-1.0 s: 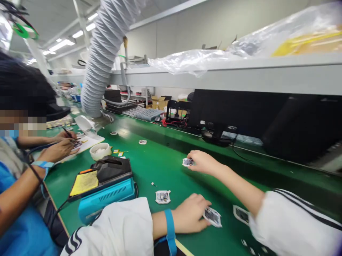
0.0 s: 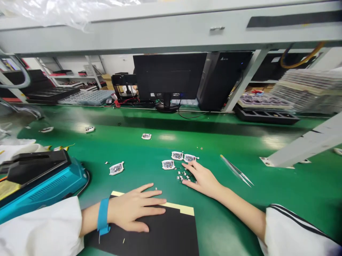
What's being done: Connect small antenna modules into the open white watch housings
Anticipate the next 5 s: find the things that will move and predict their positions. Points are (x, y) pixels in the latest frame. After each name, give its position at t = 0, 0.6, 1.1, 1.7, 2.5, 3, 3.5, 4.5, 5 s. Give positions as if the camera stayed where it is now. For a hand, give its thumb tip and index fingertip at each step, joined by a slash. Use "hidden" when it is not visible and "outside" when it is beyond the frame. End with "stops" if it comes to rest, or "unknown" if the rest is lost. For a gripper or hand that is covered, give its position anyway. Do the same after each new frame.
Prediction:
open white watch housing: (168, 164) (168, 164) (168, 164) (159, 165) (154, 163) stops
pile of small antenna modules: (183, 176) (154, 183) (157, 185) stops
left hand: (148, 232)/(167, 211) (143, 173)/(149, 171) (150, 174)/(154, 175) (142, 166)/(148, 161) (150, 165)/(154, 163) (151, 166)/(154, 166) stops
right hand: (185, 182)/(183, 165) (155, 184)/(154, 172) (171, 185)/(170, 185) (159, 168)/(156, 163) (155, 166)/(153, 160) (156, 169)/(153, 161) (156, 167)/(153, 162) stops

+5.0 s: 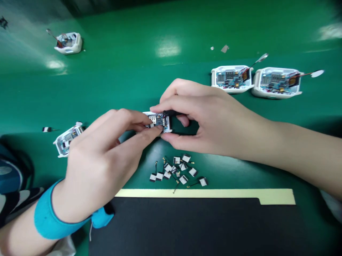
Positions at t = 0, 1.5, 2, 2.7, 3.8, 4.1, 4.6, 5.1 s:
open white watch housing: (159, 122) (159, 124) (160, 124) (155, 126) (151, 130) (146, 125) (150, 129) (150, 133)
black plastic pry tool: (174, 113) (177, 112) (178, 113) (188, 113) (174, 125) (201, 93) hidden hidden
left hand: (151, 135)/(160, 130) (158, 128)/(158, 128) (159, 125)/(156, 127) (155, 131)/(159, 131) (153, 137)/(161, 134) (144, 140)/(156, 117) (150, 144)/(143, 81) (154, 146)/(148, 91)
right hand: (165, 133)/(155, 120) (166, 133)/(155, 119) (165, 134)/(155, 119) (176, 119)/(168, 113) (160, 127)/(178, 139) (178, 107)/(187, 111) (153, 138)/(162, 122) (170, 125)/(169, 127)

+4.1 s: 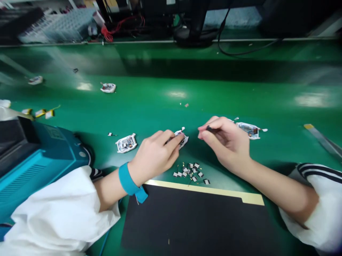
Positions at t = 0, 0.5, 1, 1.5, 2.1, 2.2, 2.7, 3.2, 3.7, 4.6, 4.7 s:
open white watch housing: (181, 139) (183, 141) (182, 143) (184, 146) (183, 144) (183, 144) (183, 142) (181, 143) (179, 142) (174, 114) (167, 100)
left hand: (178, 146)/(184, 136) (179, 150)/(186, 120) (181, 151)/(185, 124) (182, 153)/(184, 124) (180, 151)/(180, 123) (181, 152)/(179, 123) (182, 150)/(178, 129) (182, 151)/(174, 132) (181, 150)/(172, 132) (175, 120)/(173, 110) (168, 103)/(167, 94)
right hand: (201, 133)/(204, 135) (182, 146)/(185, 140) (191, 141)/(190, 143) (184, 141)/(183, 143) (183, 136)/(181, 138) (182, 136)/(181, 137) (183, 135)/(178, 134) (183, 136)/(182, 139) (182, 136)/(179, 135) (217, 130)/(214, 113) (225, 132)/(223, 118)

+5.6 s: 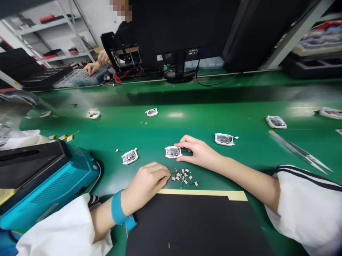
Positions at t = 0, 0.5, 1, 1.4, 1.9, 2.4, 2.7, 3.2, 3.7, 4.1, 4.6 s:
open white watch housing: (173, 151) (176, 151) (178, 151) (179, 151) (179, 151) (180, 151) (180, 151) (180, 151) (180, 151) (178, 152) (176, 152)
black plastic pry tool: hidden (186, 149) (187, 148) (187, 148) (187, 148) (187, 148) (187, 148) (187, 147) (187, 148) (194, 149) (189, 148)
left hand: (168, 178)/(172, 179) (175, 155)/(178, 155) (175, 154)/(178, 154) (174, 155)/(177, 154) (175, 155)/(178, 154) (175, 154)/(178, 154) (176, 154)/(178, 155) stops
right hand: (177, 161)/(173, 147) (177, 160)/(174, 148) (178, 160)/(175, 148) (178, 160)/(176, 149) (178, 159)/(177, 149) (178, 159)/(177, 149) (178, 160)/(177, 149) (178, 159)/(177, 149) (180, 156)/(176, 148) (189, 151)/(184, 145) (181, 149)/(178, 152)

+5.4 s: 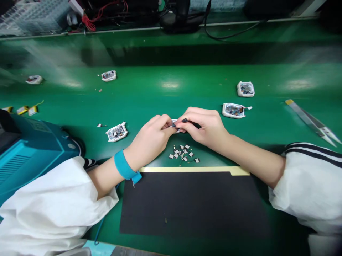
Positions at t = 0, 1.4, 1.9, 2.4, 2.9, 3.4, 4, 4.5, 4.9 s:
black plastic pry tool: (190, 122) (192, 113) (192, 113) (192, 113) (193, 113) (192, 113) (193, 114) (188, 117) (186, 120)
right hand: (177, 123)/(177, 128) (185, 110)/(185, 114) (185, 111)/(185, 116) (185, 111)/(186, 117) (186, 111)/(184, 116) (184, 113)/(184, 117) (186, 113)/(185, 117) (181, 118)/(181, 121) (179, 123)/(180, 126)

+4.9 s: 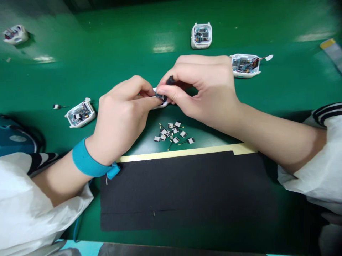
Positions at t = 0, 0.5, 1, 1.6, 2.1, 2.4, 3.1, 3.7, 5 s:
open white watch housing: (160, 97) (158, 98) (155, 99) (154, 98) (153, 102) (155, 106) (151, 102) (152, 102) (143, 91)
black plastic pry tool: (169, 83) (168, 85) (200, 50) hidden hidden hidden hidden hidden hidden
left hand: (160, 98)/(160, 102) (155, 101)/(160, 102) (148, 101)/(157, 85) (152, 108)/(155, 52) (160, 114)/(151, 65) (161, 119)/(151, 70) (157, 114)/(146, 77) (158, 116)/(147, 80) (149, 99)/(134, 63)
right hand: (157, 88)/(163, 96) (153, 89)/(163, 99) (182, 52)/(176, 69) (157, 98)/(161, 99) (153, 90)/(156, 95) (145, 97)/(151, 101) (150, 93)/(154, 98) (148, 96)/(154, 99) (143, 69)/(136, 79)

